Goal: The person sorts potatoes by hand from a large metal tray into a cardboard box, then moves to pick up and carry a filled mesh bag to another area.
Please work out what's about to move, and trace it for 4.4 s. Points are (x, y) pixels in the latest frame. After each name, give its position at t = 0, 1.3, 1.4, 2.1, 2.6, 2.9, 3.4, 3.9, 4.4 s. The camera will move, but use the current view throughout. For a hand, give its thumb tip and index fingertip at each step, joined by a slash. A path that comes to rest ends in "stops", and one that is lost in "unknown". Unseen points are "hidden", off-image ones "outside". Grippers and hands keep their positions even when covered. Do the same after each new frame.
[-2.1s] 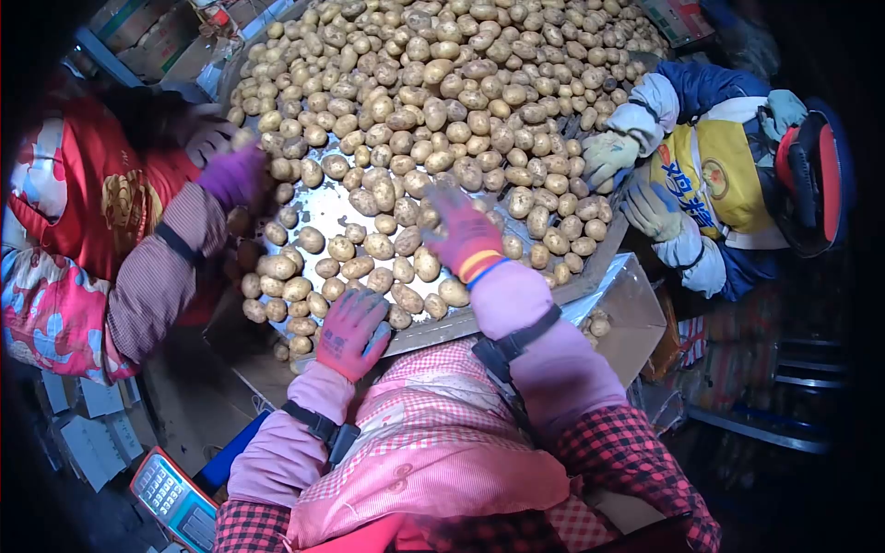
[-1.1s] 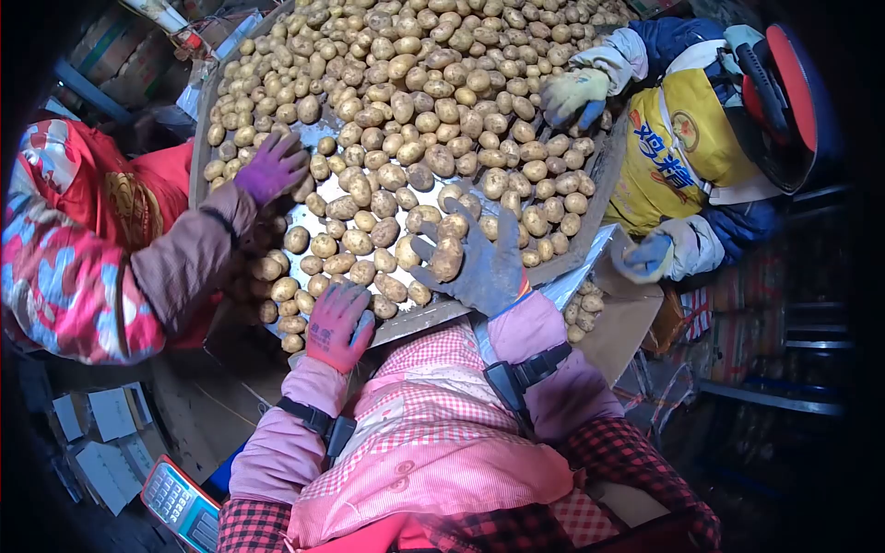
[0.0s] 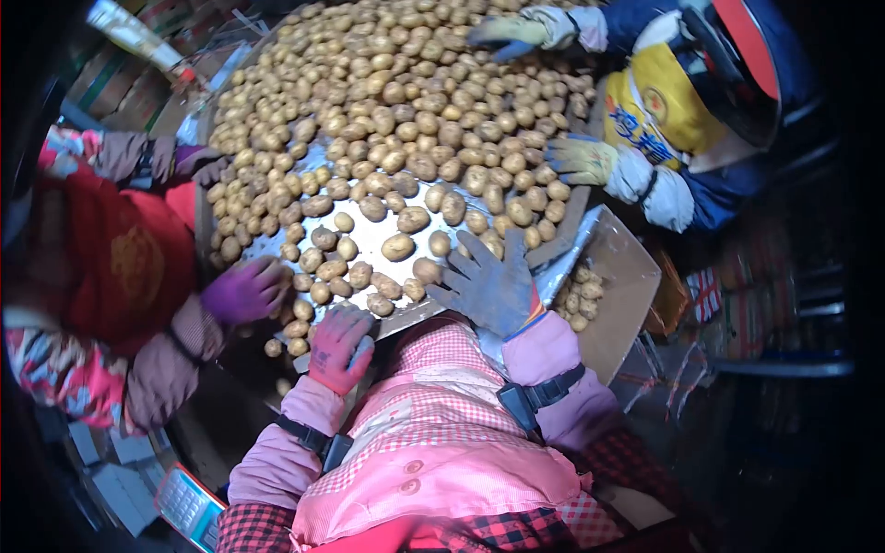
left hand: (366, 344)/(366, 317) (333, 401)/(328, 380) (330, 399)/(327, 379) (329, 398)/(325, 379) (326, 395)/(321, 375) (327, 386)/(323, 362) (329, 393)/(326, 368) (331, 392)/(328, 367) (352, 360)/(355, 331)
right hand: (515, 231)/(461, 234) (428, 264)/(429, 223) (442, 262)/(440, 217) (362, 281)/(357, 221) (462, 214)/(479, 168) (392, 305)/(397, 238) (354, 264)/(363, 223) (387, 251)/(374, 226) (467, 252)/(471, 217)

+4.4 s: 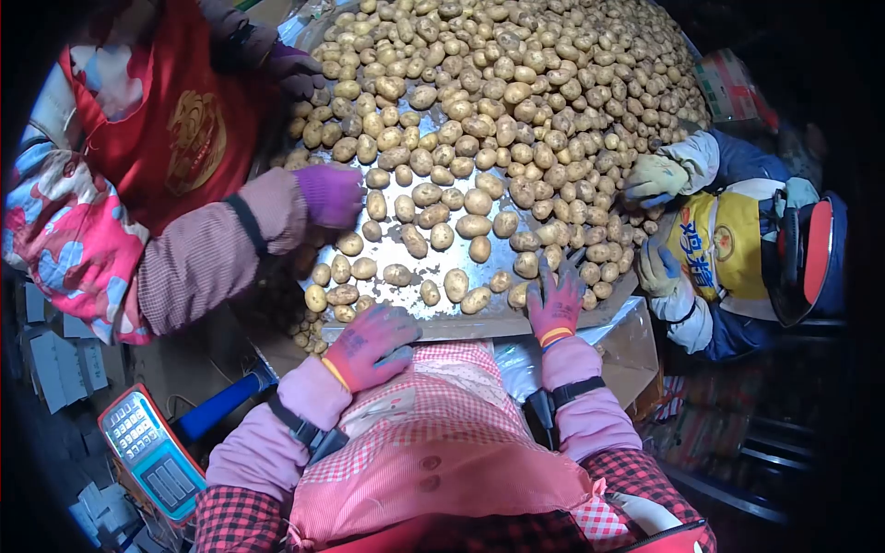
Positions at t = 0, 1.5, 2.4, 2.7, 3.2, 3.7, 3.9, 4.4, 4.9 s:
left hand: (405, 359)/(420, 333) (403, 345)/(415, 326) (407, 344)/(408, 323) (408, 344)/(411, 325) (411, 371)/(417, 344) (405, 382)/(405, 352) (411, 371)/(413, 345) (407, 367)/(410, 341) (379, 390)/(377, 363)
right hand: (528, 291)/(545, 262) (534, 291)/(552, 260) (536, 294)/(551, 265) (533, 295)/(548, 268) (428, 320)/(422, 273) (504, 163)/(518, 136) (501, 172)/(511, 146) (499, 247)/(500, 220) (548, 124)/(557, 114)

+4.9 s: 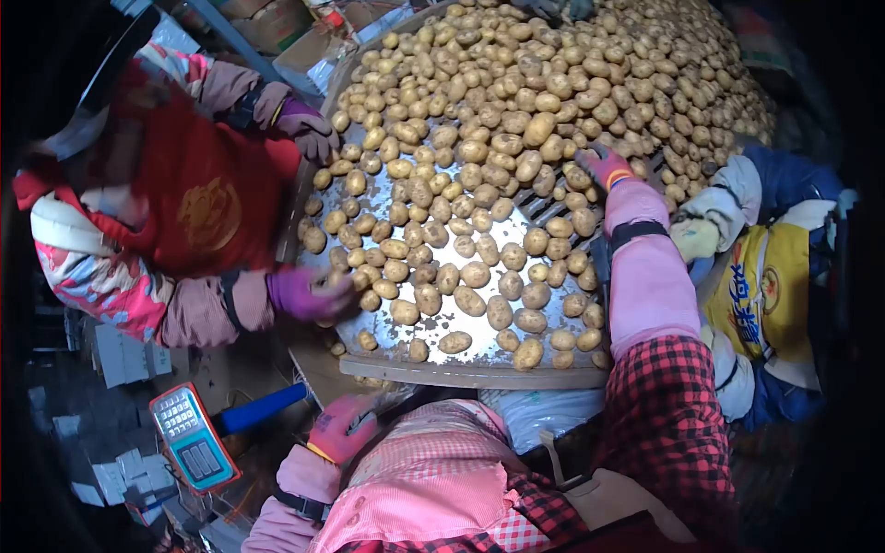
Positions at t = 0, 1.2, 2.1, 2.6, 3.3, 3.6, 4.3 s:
handful of yellow potatoes: hidden hidden (594, 201) (629, 287) (629, 540) hidden hidden
left hand: (370, 424)/(373, 401) (438, 371)/(453, 345) (432, 364)/(442, 339) (431, 368)/(444, 342) (434, 373)/(450, 357) (434, 388)/(453, 371) (381, 382)/(387, 357)
right hand: (579, 157)/(593, 142) (627, 485)/(625, 452) (570, 256)/(577, 213) (635, 287)/(625, 260) (645, 548)/(647, 534) (657, 493)/(654, 483) (477, 328)/(482, 297)

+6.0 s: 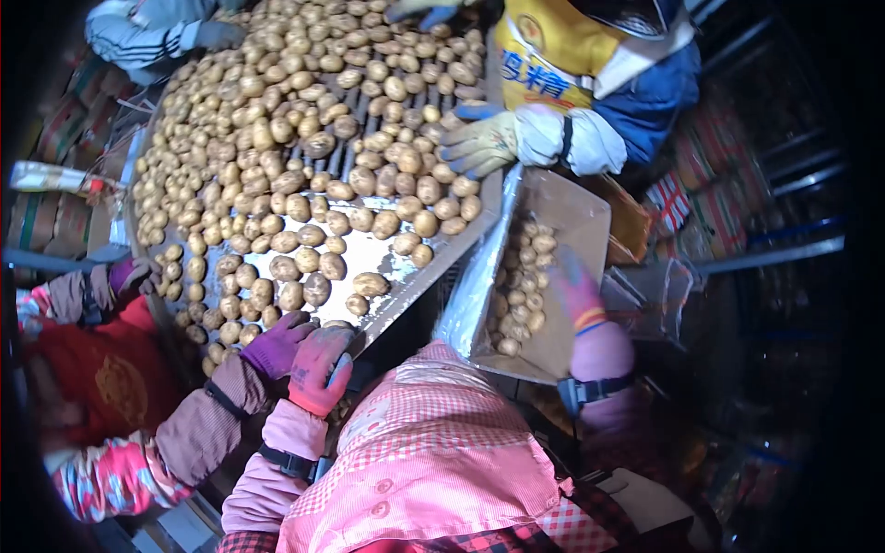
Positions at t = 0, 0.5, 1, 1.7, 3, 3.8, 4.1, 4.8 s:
left hand: (349, 364)/(347, 337) (319, 395)/(308, 367) (315, 391)/(306, 367) (308, 411)/(295, 389) (373, 348)/(375, 317) (302, 416)/(286, 394) (302, 401)/(287, 375) (313, 409)/(297, 385)
right hand: (559, 276)/(563, 250) (339, 273)/(340, 227) (394, 266)/(391, 230) (338, 237)/(330, 202) (666, 299)/(662, 291) (347, 266)/(332, 250) (352, 245)/(348, 238) (336, 273)/(317, 255)

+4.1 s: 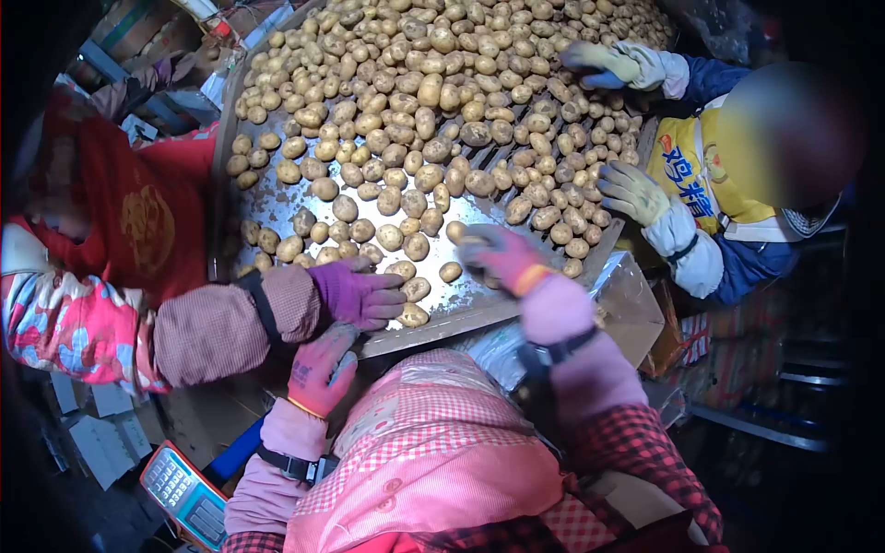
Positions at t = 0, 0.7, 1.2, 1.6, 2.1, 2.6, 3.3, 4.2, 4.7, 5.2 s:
round blemished potato: hidden (434, 247) (538, 301) (595, 381) hidden hidden hidden hidden hidden hidden
pale oval potato: hidden hidden hidden hidden hidden hidden hidden (404, 290) (394, 348) (382, 388)
left hand: (351, 367)/(350, 336) (359, 380)/(358, 351) (385, 375)/(389, 347) (441, 370)/(460, 350) (423, 377)/(439, 354) (370, 387)/(377, 362) (380, 362)/(386, 333) (413, 335)/(386, 285) (411, 372)/(388, 322) (368, 408)/(395, 397)
right hand: (479, 249)/(474, 239) (440, 261)/(427, 234) (576, 289)/(519, 296) (614, 373)/(575, 378) (645, 389)/(636, 378) (559, 238)/(578, 206) (535, 243)/(547, 217) (395, 294)/(405, 273) (398, 315)/(401, 312) (444, 385)/(461, 322)

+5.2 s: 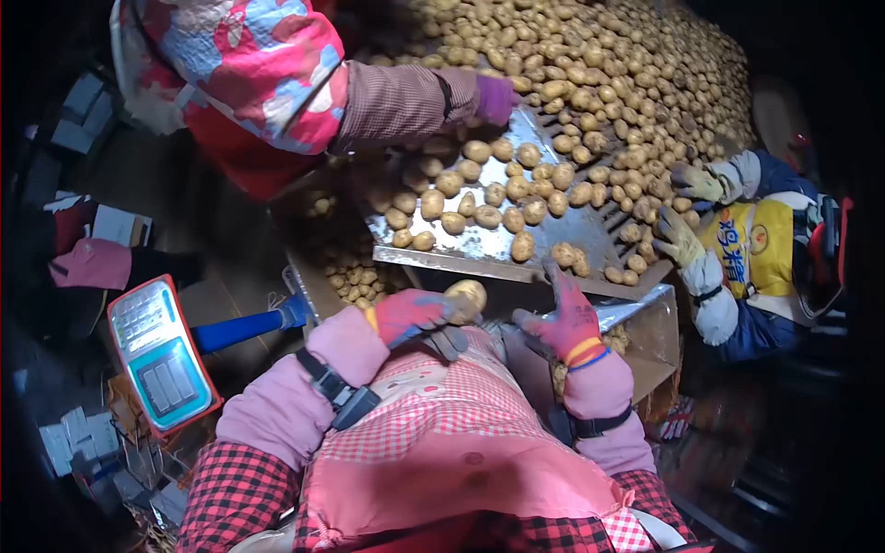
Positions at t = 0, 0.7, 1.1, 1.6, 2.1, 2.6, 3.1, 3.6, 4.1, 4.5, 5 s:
pale oval potato: (465, 299) (415, 358) (475, 332) hidden hidden hidden hidden hidden hidden hidden hidden
pair of small yellow potatoes: hidden hidden hidden hidden hidden (491, 213) (479, 226) (460, 238) (446, 247) (452, 265) (464, 257)
left hand: (448, 311)/(467, 315) (400, 343)/(424, 358) (450, 346)/(465, 330) (446, 273)/(462, 269) (459, 235)/(469, 239) (490, 187)/(516, 201) (481, 202)/(504, 216) (456, 212)/(483, 224) (459, 236)/(476, 234) (454, 237)/(476, 255) (468, 231)/(489, 252)
right hand: (517, 319)/(548, 271) (412, 335)/(415, 335) (500, 304)/(483, 301) (531, 319)/(543, 318) (541, 248)/(546, 216) (540, 199)/(557, 167) (564, 167)/(572, 139) (573, 158)/(555, 127) (572, 162)/(567, 147) (574, 178)/(573, 157) (561, 174)/(570, 158)

